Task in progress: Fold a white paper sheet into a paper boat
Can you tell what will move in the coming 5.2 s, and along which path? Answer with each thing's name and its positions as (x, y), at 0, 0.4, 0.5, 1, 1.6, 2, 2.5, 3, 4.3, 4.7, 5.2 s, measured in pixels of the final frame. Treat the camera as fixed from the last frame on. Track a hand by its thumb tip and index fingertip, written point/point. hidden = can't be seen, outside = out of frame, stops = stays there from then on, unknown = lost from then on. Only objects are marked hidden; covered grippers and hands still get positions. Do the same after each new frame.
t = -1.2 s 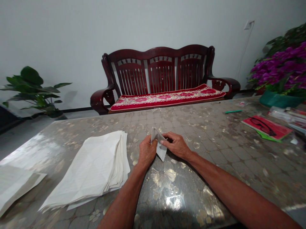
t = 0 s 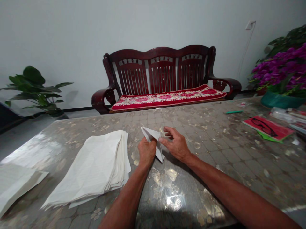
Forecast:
folded white paper: (155, 140) (157, 138) (160, 139) (166, 142) (165, 143) (165, 143) (164, 144) (164, 148) stops
left hand: (156, 139)/(157, 138) (155, 139)/(156, 137) (156, 139)/(157, 135) (159, 141)/(158, 133) (157, 141)/(159, 135) (157, 141)/(159, 135) (155, 142)/(160, 133) (153, 148)/(162, 141) (157, 151)/(165, 146) (155, 155)/(162, 148) (159, 157)/(163, 154)
right hand: (161, 139)/(162, 129) (164, 143)/(160, 129) (165, 141)/(162, 131) (167, 136)/(166, 137) (168, 136)/(166, 136) (168, 136)/(167, 137) (169, 138)/(165, 138) (168, 141)/(161, 139) (171, 152)/(161, 145) (170, 155)/(162, 145) (169, 162)/(162, 147)

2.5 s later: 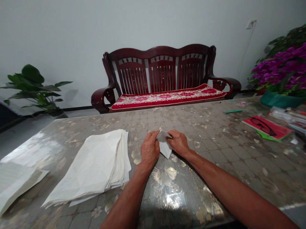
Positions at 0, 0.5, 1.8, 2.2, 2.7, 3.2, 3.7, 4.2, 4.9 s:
left hand: (155, 141)/(160, 132) (153, 147)/(162, 140) (157, 150)/(165, 145) (155, 154)/(163, 147) (159, 156)/(164, 153) (160, 157)/(165, 156) stops
right hand: (169, 137)/(165, 137) (168, 141)/(161, 138) (172, 151)/(162, 144) (170, 154)/(162, 144) (169, 160)/(162, 146) (169, 152)/(163, 146) (167, 151)/(162, 144) stops

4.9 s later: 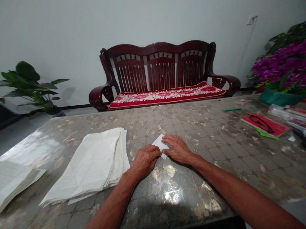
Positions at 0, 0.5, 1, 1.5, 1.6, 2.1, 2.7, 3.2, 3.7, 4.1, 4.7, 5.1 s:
left hand: (158, 155)/(163, 155) (157, 154)/(164, 153) (158, 156)/(166, 155) (158, 157)/(167, 155) (158, 158)/(167, 155) (159, 159)/(167, 154) (156, 159)/(166, 154) (156, 160)/(166, 154) (158, 158)/(166, 153) (156, 145)/(160, 139) (159, 144)/(155, 147) (161, 146)/(159, 141)
right hand: (164, 150)/(161, 143) (166, 150)/(161, 143) (165, 148)/(161, 143) (165, 148)/(161, 143) (164, 149)/(161, 142) (164, 141)/(164, 131) (161, 130)/(163, 127) (165, 132)/(165, 128) (162, 134)/(165, 127) stops

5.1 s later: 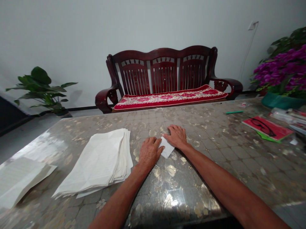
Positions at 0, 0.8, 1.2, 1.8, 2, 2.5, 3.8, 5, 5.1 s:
folded white paper: (166, 148) (168, 146) (168, 146) (167, 148) (166, 147) (166, 146) (165, 144) (165, 141) (165, 141)
left hand: (163, 147)/(161, 142) (163, 147)/(164, 140) (165, 148)/(164, 140) (161, 150)/(167, 148) (155, 157)/(165, 147) (159, 155)/(164, 148) (158, 145)/(163, 142) (159, 140)/(161, 140) (159, 140)/(160, 139)
right hand: (164, 134)/(167, 130) (175, 143)/(174, 136) (175, 142)/(173, 136) (175, 145)/(169, 144) (175, 144)/(169, 144) (179, 147)/(169, 141) (174, 144)/(169, 141) (171, 141)/(170, 141) (170, 141)/(170, 141)

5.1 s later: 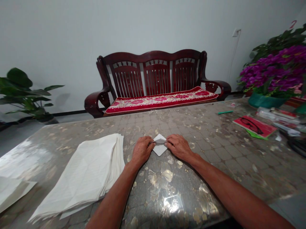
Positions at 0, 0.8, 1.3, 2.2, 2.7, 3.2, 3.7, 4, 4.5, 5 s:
left hand: (154, 143)/(155, 143) (150, 147)/(152, 146) (148, 152)/(156, 143) (153, 146)/(154, 147) (152, 148)/(157, 145) (149, 147)/(152, 147) (147, 150)/(153, 146) (150, 151)/(153, 146) (150, 149)/(153, 147) (149, 147)/(151, 148)

